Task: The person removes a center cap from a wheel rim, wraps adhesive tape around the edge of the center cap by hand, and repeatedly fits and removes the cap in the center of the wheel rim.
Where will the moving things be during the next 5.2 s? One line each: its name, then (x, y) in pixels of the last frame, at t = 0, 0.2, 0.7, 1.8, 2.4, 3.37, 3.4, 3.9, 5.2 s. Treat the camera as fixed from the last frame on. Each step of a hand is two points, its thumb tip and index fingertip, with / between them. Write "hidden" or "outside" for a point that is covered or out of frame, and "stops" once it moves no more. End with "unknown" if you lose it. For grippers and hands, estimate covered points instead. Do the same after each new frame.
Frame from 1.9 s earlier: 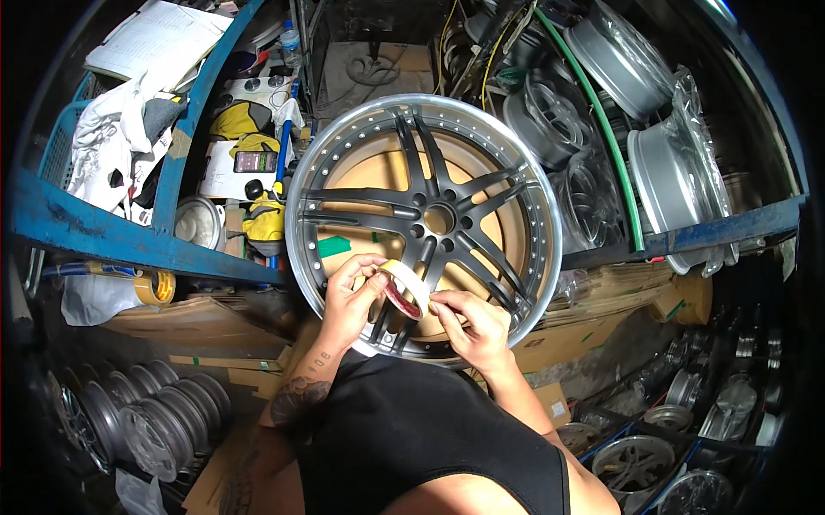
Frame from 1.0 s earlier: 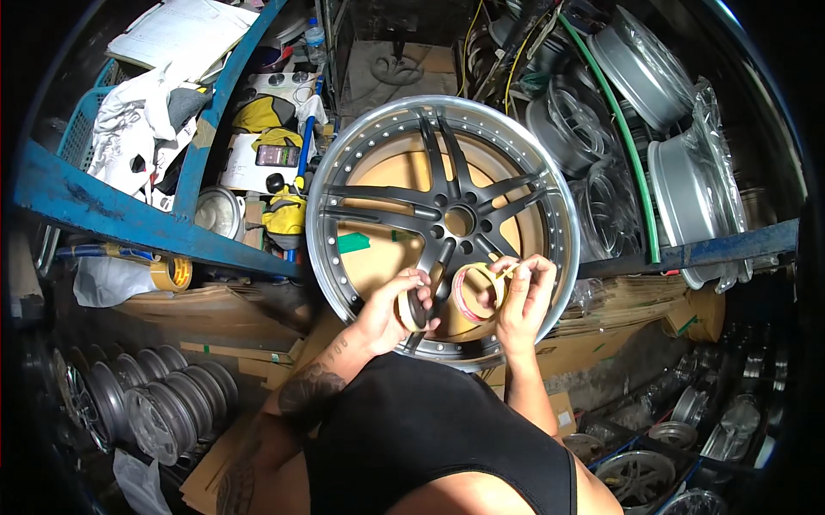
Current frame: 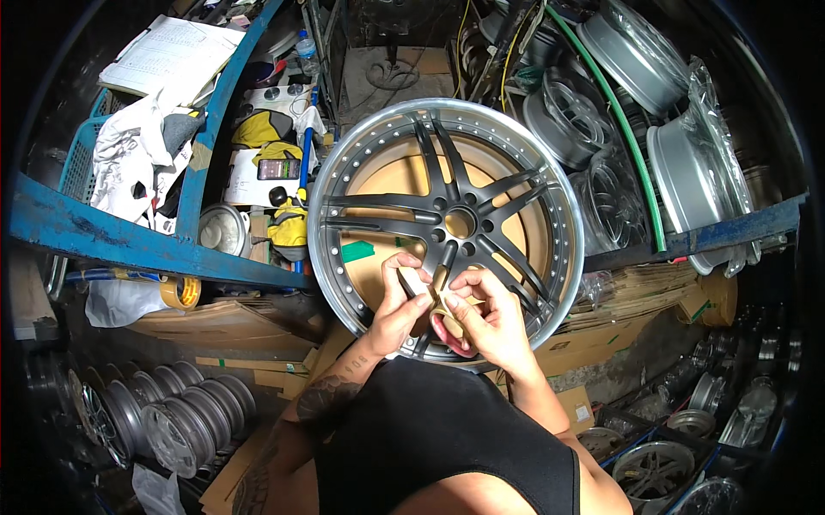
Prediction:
roll of masking tape with red core: (455, 331) (445, 322) (443, 319) (438, 316) (450, 316) (447, 296) (448, 296) (452, 298) (450, 292)
round dark gray center cap: (412, 285) (411, 286) (413, 288) (413, 289) (399, 271) (407, 272) (408, 272) (404, 268) (413, 273)
left hand: (425, 294)/(413, 257) (392, 287)/(410, 264) (390, 289)/(415, 264) (405, 299)/(411, 269) (406, 277)/(394, 247) (401, 268)/(405, 247) (402, 268)/(408, 247) (416, 277)/(414, 246) (407, 266)/(420, 250)
right hand: (453, 298)/(451, 284) (442, 302)/(441, 275) (433, 301)/(434, 291) (429, 301)/(439, 280) (439, 311)/(446, 273) (435, 300)/(433, 285) (435, 301)/(432, 287) (445, 299)/(444, 277) (440, 292)/(438, 284)

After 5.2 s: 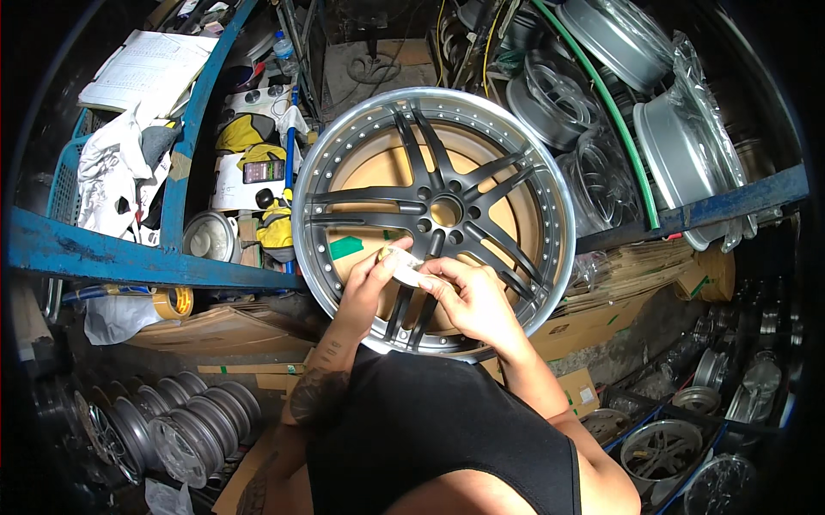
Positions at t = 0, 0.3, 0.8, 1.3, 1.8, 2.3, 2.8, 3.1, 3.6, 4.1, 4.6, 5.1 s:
roll of masking tape with red core: (438, 282) (436, 281) (440, 277) (437, 278) (432, 272) (434, 271) (434, 269) (438, 267) (429, 268) (431, 276) (429, 273) (526, 263)
round dark gray center cap: (400, 265) (389, 257) (393, 264) (390, 261) (380, 253) (390, 259) (394, 248) (383, 246) (380, 249) (386, 255) (388, 259) (269, 321)
left hand: (393, 259)/(406, 241) (393, 260)/(393, 235) (365, 248)/(392, 245) (367, 249)/(391, 241) (388, 260)/(380, 237) (374, 254)/(389, 239) (402, 258)/(399, 231) (377, 248)/(386, 234) (356, 247)/(382, 232) (362, 253)/(391, 236) (408, 275)/(394, 232) (245, 363)/(287, 260)
right hand: (428, 283)/(426, 274) (424, 279)/(424, 267) (427, 275)/(429, 256) (423, 276)/(418, 260) (425, 281)/(424, 255) (421, 276)/(417, 253) (421, 268)/(419, 258) (427, 269)/(426, 241) (420, 277)/(420, 247) (416, 276)/(410, 261) (419, 282)/(416, 253) (531, 290)/(535, 263)

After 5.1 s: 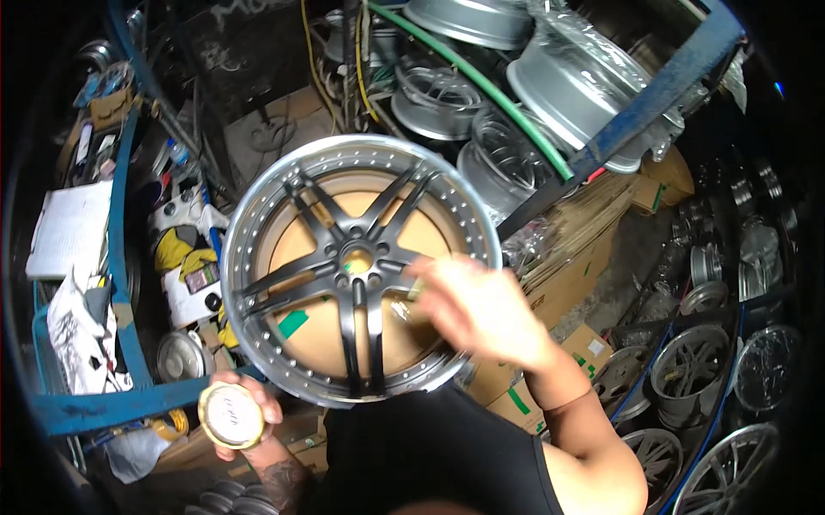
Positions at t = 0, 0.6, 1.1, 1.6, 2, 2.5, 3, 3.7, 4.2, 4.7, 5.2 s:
roll of masking tape with red core: (418, 288) (360, 410) (524, 311) hidden hidden hidden hidden hidden hidden hidden hidden
round dark gray center cap: (231, 415) (247, 347) (296, 309) (280, 320) (324, 317) (342, 329) (353, 355) (357, 353) (352, 340) (359, 347) (365, 351)
left hand: (225, 453)/(226, 360) (225, 374)/(253, 312) (259, 330)/(297, 286) (265, 331)/(283, 296) (315, 331)/(315, 297) (309, 303)/(354, 305) (320, 324)/(365, 322) (345, 335)/(359, 310) (350, 341)/(346, 303) (359, 358)/(356, 313) (365, 363)/(364, 320)
right hand: (435, 310)/(424, 285) (362, 514)/(284, 502) (502, 353)/(474, 315) (558, 211)/(563, 209) (563, 207)/(567, 205) (384, 284)/(376, 277) (346, 338)/(348, 333) (352, 332)/(346, 322) (361, 329)/(355, 319) (364, 363)/(353, 325) (362, 374)/(357, 345)

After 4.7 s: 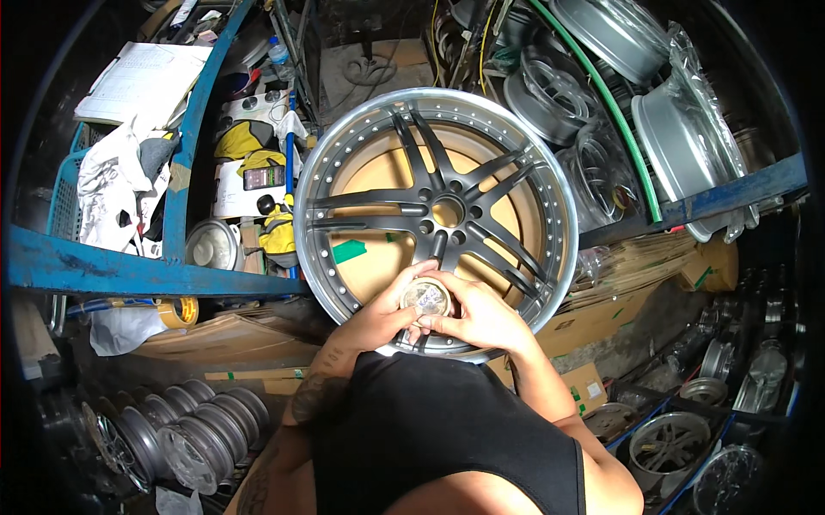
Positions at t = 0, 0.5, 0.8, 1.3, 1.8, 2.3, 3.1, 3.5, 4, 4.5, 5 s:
round dark gray center cap: (425, 300) (427, 306) (427, 305) (427, 308) (427, 304) (432, 290) (428, 262) (456, 211) (446, 208) stops
left hand: (420, 311)/(432, 265) (424, 318)/(435, 276) (420, 312)/(433, 274) (425, 322)/(432, 269) (413, 309)/(428, 272) (410, 279)/(421, 265) (409, 271)/(412, 241) (424, 238)/(413, 211) (434, 227)/(427, 191) (440, 231)/(433, 198) (441, 230)/(432, 197)
right hand: (427, 318)/(427, 276) (419, 327)/(421, 297) (418, 320)/(421, 297) (436, 320)/(421, 295) (434, 308)/(423, 291) (440, 287)/(436, 268) (427, 295)/(446, 241) (454, 238)/(465, 193) (450, 230)/(448, 191) stops

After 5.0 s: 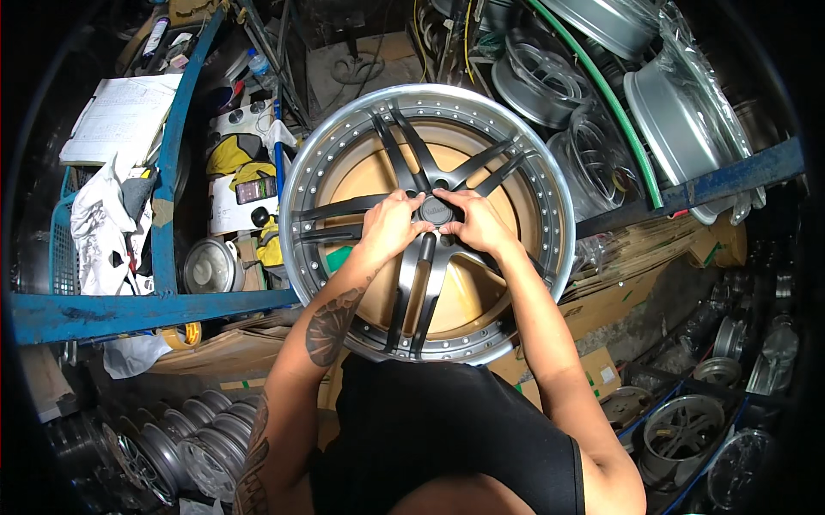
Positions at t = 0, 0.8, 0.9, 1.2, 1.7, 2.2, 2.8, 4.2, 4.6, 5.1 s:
round dark gray center cap: (436, 210) (437, 210) (437, 211) (438, 212) (436, 211) (438, 210) (434, 219) (437, 217) (440, 218) (455, 193)
left hand: (432, 231)/(422, 198) (426, 225)/(424, 197) (426, 224)/(426, 196) (426, 223)/(428, 197) (426, 224)/(429, 196) (433, 228)/(429, 197) (434, 236)/(430, 205) (402, 244)/(402, 244) (402, 247)/(403, 245) (398, 251)/(400, 248)
right hand: (442, 233)/(438, 191) (442, 232)/(439, 191) (442, 232)/(438, 190) (441, 231)/(436, 194) (442, 227)/(438, 190) (443, 230)/(446, 195) (447, 234)/(444, 208) (433, 239)/(437, 199) (435, 241)/(437, 199) (464, 197)/(459, 176)

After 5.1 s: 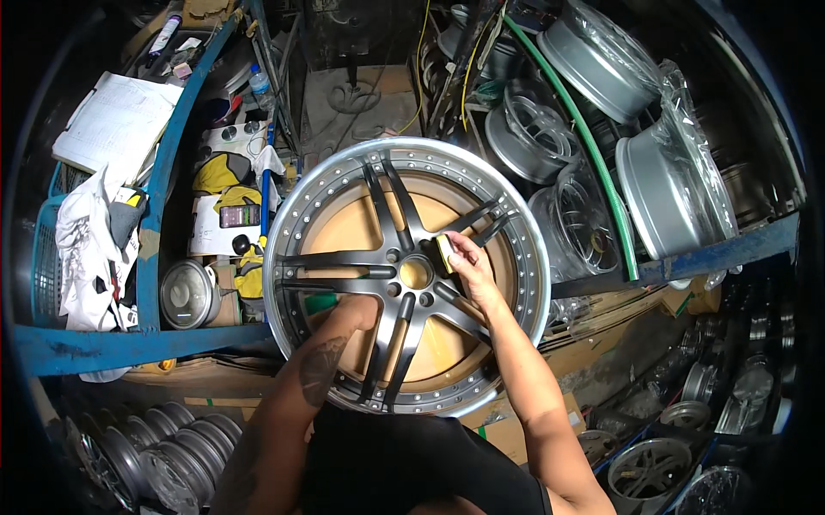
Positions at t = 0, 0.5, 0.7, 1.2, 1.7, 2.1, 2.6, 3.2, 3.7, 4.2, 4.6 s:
roll of masking tape with red core: hidden hidden hidden hidden hidden hidden (635, 330) (428, 325) (400, 348) (388, 349) (391, 358)
round dark gray center cap: (441, 255) (389, 347) (389, 358) (377, 360) (382, 338) (381, 335) (381, 331) (380, 326) (359, 348) (348, 359) (346, 356)
left hand: (378, 300)/(380, 297) (373, 318)/(398, 322) (376, 328)/(401, 341) (373, 335)/(385, 331) (404, 314)/(396, 291) (393, 311)/(379, 263) (388, 304)/(387, 262) (393, 314)/(412, 305) (375, 345)/(381, 322) (369, 360)/(363, 330) (369, 354)/(361, 346)
right hand: (449, 261)/(447, 237) (396, 373)/(394, 334) (569, 325)/(566, 314) (582, 255)/(594, 244) (590, 255)/(602, 247) (602, 290)/(610, 292) (617, 336)/(627, 331) (442, 359)/(435, 347) (423, 381)/(415, 364) (408, 378)/(407, 368) (405, 379)/(408, 362)

